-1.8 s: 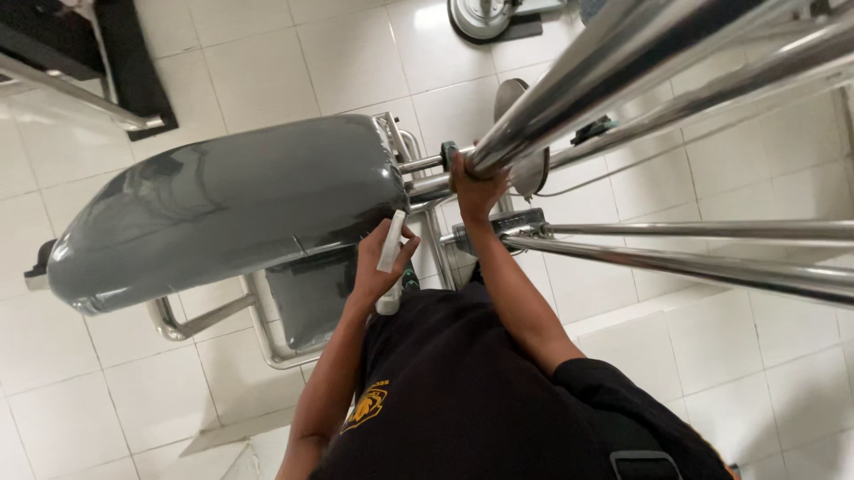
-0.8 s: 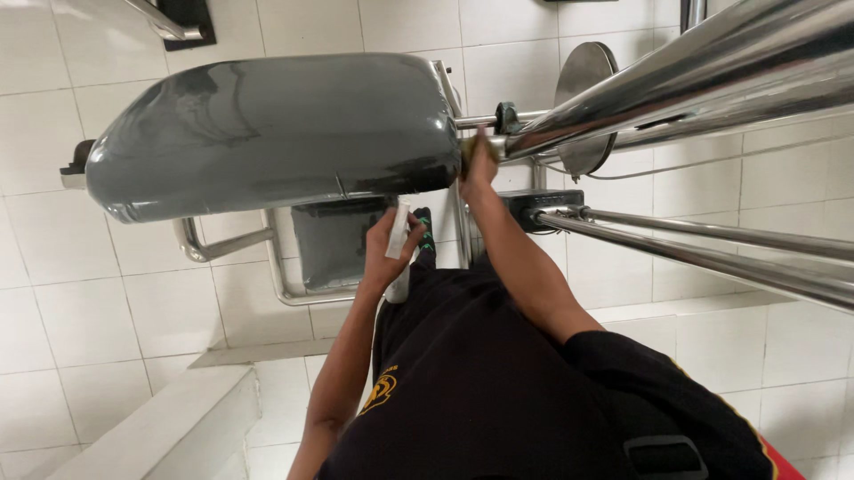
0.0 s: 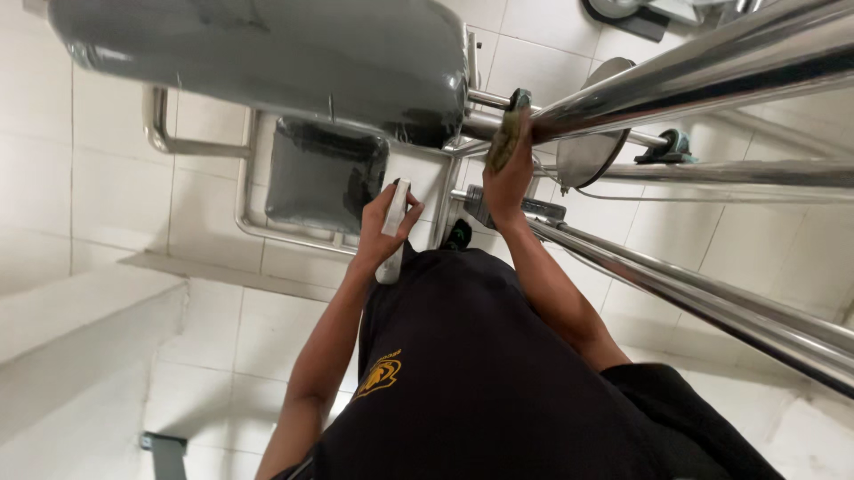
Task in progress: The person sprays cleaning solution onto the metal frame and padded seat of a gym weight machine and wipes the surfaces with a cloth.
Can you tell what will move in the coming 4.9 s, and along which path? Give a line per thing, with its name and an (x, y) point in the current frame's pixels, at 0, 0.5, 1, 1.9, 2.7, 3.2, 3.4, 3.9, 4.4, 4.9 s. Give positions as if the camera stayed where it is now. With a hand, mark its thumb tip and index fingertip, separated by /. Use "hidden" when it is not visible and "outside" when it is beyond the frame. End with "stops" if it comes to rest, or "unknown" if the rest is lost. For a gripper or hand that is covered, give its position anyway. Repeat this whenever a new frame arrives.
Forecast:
white translucent spray bottle: (392, 235) (431, 271) (418, 250) (431, 223) (440, 205) (410, 220) (422, 215) (431, 237) (407, 258) (411, 241)
olive-green cleaning cloth: (503, 141) (481, 142) (509, 165) (572, 108) (683, 79) (536, 117) (660, 77) (572, 115) (551, 120) (578, 120)
left hand: (421, 205)/(413, 202) (455, 240)/(446, 236) (448, 227)/(439, 221) (467, 211)/(460, 204) (469, 199)/(465, 191) (438, 206)/(433, 199) (450, 201)/(445, 193) (460, 229)/(456, 221) (433, 239)/(428, 234) (441, 231)/(434, 225)
right hand: (496, 139)/(509, 128) (478, 150)/(475, 126) (496, 156)/(543, 136) (558, 80)/(622, 80) (658, 19)/(802, 41) (531, 102)/(571, 90) (678, 24)/(789, 10) (566, 81)/(631, 90) (546, 96)/(607, 104) (568, 93)/(646, 112)

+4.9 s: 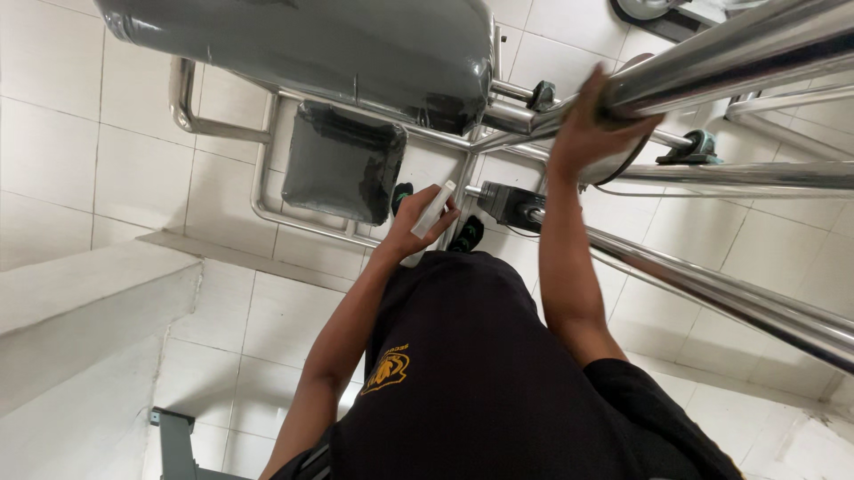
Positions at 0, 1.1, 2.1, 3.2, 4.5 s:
white translucent spray bottle: (426, 223) (413, 223) (405, 221) (404, 217) (385, 222)
olive-green cleaning cloth: (603, 107) (501, 119) (481, 124) (491, 108) (491, 108)
left hand: (457, 214)/(450, 208) (443, 214)/(437, 208) (435, 206)/(427, 202) (430, 193)/(422, 190) (407, 198)/(400, 196)
right hand: (595, 78)/(674, 100) (522, 100)/(513, 107) (480, 109)/(469, 101) (474, 116)/(496, 72) (473, 136)/(492, 108)

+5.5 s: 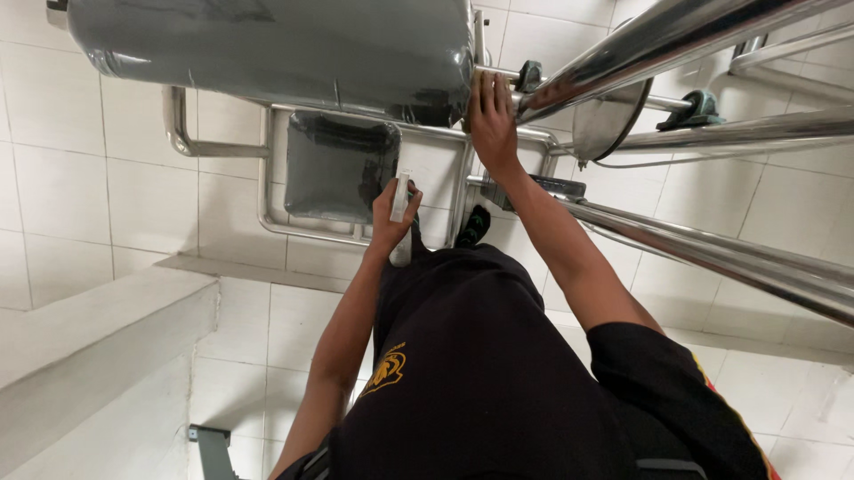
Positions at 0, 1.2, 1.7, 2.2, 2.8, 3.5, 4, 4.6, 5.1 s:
white translucent spray bottle: (400, 220) (417, 275) (282, 338) (296, 268) (314, 244) (306, 264) (316, 273) (325, 267) (318, 264)
olive-green cleaning cloth: (480, 107) (462, 228) (400, 237) (404, 213) (321, 198) (295, 201) (315, 115) (362, 183) (369, 122)
left hand: (420, 194)/(413, 193) (437, 258)/(428, 244) (297, 317)/(294, 314) (309, 255)/(302, 246) (320, 228)/(316, 227) (310, 246)/(308, 248) (321, 255)/(319, 257) (335, 252)/(332, 251) (325, 248)/(323, 249)
right hand: (476, 109)/(480, 75) (462, 234)/(455, 216) (394, 228)/(402, 211) (404, 202)/(412, 187) (327, 211)/(311, 192) (309, 217)/(288, 212) (316, 132)/(312, 111) (356, 203)/(354, 180) (363, 128)/(364, 114)

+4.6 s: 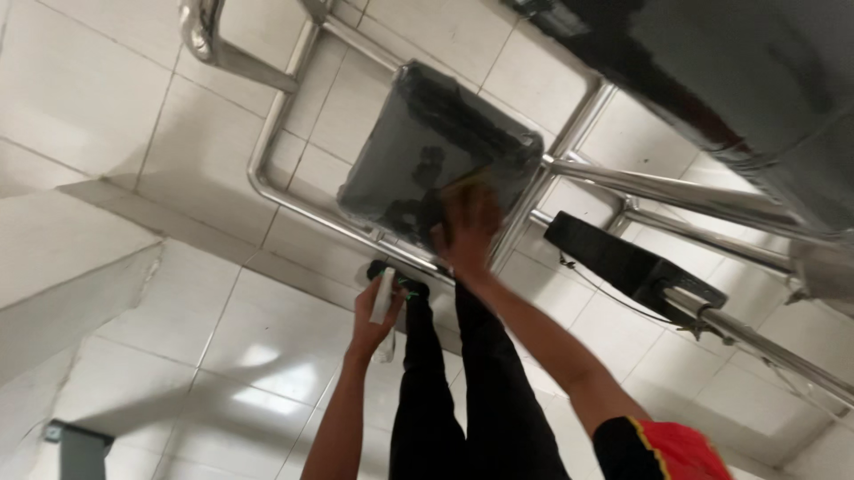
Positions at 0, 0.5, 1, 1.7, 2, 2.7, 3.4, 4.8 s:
white translucent spray bottle: (384, 309) (378, 306) (374, 328) (362, 343) (349, 347) (386, 314) (415, 301) (573, 296)
olive-green cleaning cloth: (463, 197) (513, 118) (524, 186) (399, 224) (466, 249) (489, 249) (442, 81) outside
left hand: (405, 291)/(399, 288) (395, 285)/(390, 283) (389, 303)/(384, 302) (379, 318)/(373, 316) (366, 322)/(360, 319) (407, 293)/(401, 290) (433, 277)/(428, 276) (626, 236)/(594, 253)
right hand: (441, 220)/(454, 191) (500, 124)/(510, 103) (516, 179)/(541, 169) (414, 252)/(407, 242) (490, 263)/(479, 261) (500, 231)/(506, 227) (435, 106)/(436, 73) (841, 211)/outside

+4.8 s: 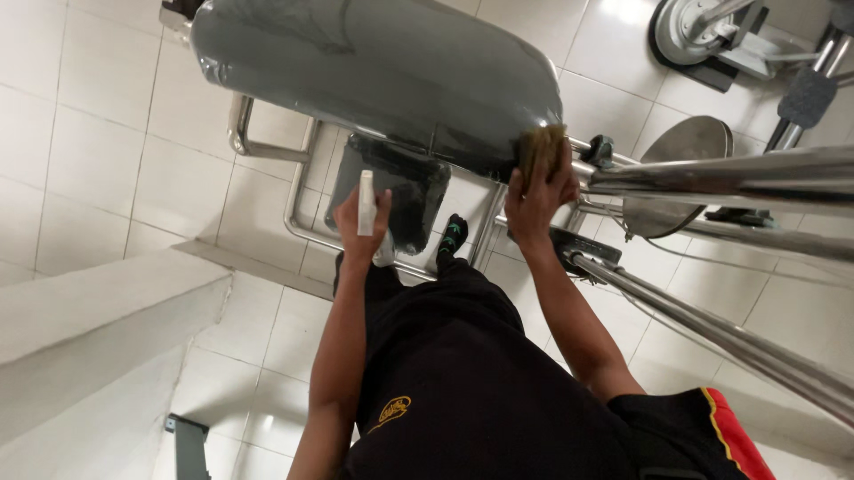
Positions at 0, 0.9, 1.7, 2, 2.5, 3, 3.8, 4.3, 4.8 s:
white translucent spray bottle: (372, 220) (265, 160) (187, 140) (199, 140) (231, 170) (215, 174) (263, 146) (210, 160) (169, 154)
olive-green cleaning cloth: (542, 151) (455, 179) (204, 50) (494, 113) (374, 19) outside (396, 83) outside (211, 29)
left hand: (388, 191)/(380, 201) (292, 152)/(285, 150) (200, 117)/(198, 116) (214, 117)/(211, 115) (248, 150)/(247, 147) (230, 155)/(227, 154) (281, 133)/(280, 130) (217, 138)/(216, 137) (186, 133)/(185, 134)
right hand: (517, 168)/(547, 140) (455, 169)/(464, 184) (222, 81)/(189, 49) (472, 121)/(489, 94) (352, 27)/outside (278, 16)/outside (372, 114)/(380, 75) (235, 8)/(225, 3) (212, 43)/(210, 44)

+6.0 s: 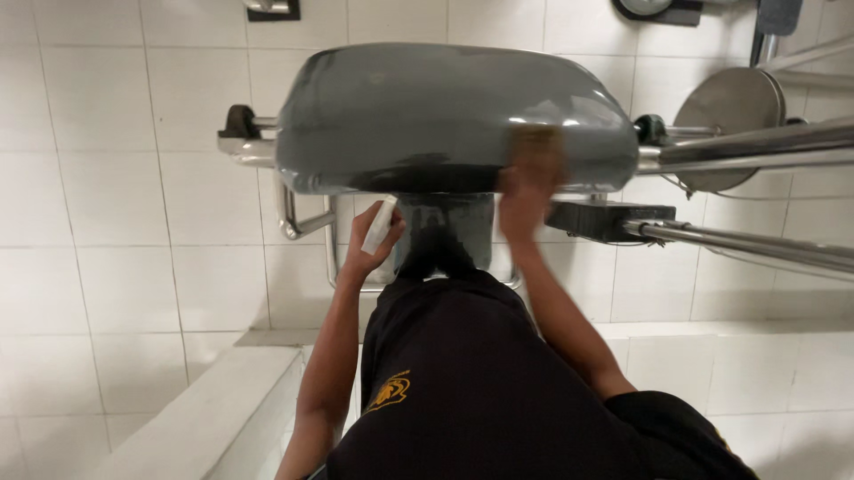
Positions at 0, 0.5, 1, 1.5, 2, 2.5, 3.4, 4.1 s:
white translucent spray bottle: (379, 236) (492, 230) (513, 218) (519, 220) (522, 219) (515, 220) (367, 259) (189, 304)
olive-green cleaning cloth: (535, 148) (627, 128) (567, 61) (619, 124) (596, 84) (616, 163) (523, 139) (294, 74)
left hand: (401, 222)/(396, 220) (526, 212)/(523, 203) (544, 190)/(532, 191) (555, 197)/(544, 195) (559, 202)/(546, 200) (549, 203)/(537, 199) (387, 230)/(379, 231) (202, 265)/(198, 269)
right hand: (510, 169)/(525, 138) (614, 143)/(629, 121) (570, 70)/(567, 51) (622, 134)/(619, 123) (605, 87)/(591, 86) (615, 175)/(616, 154) (499, 161)/(508, 130) (295, 88)/(291, 74)

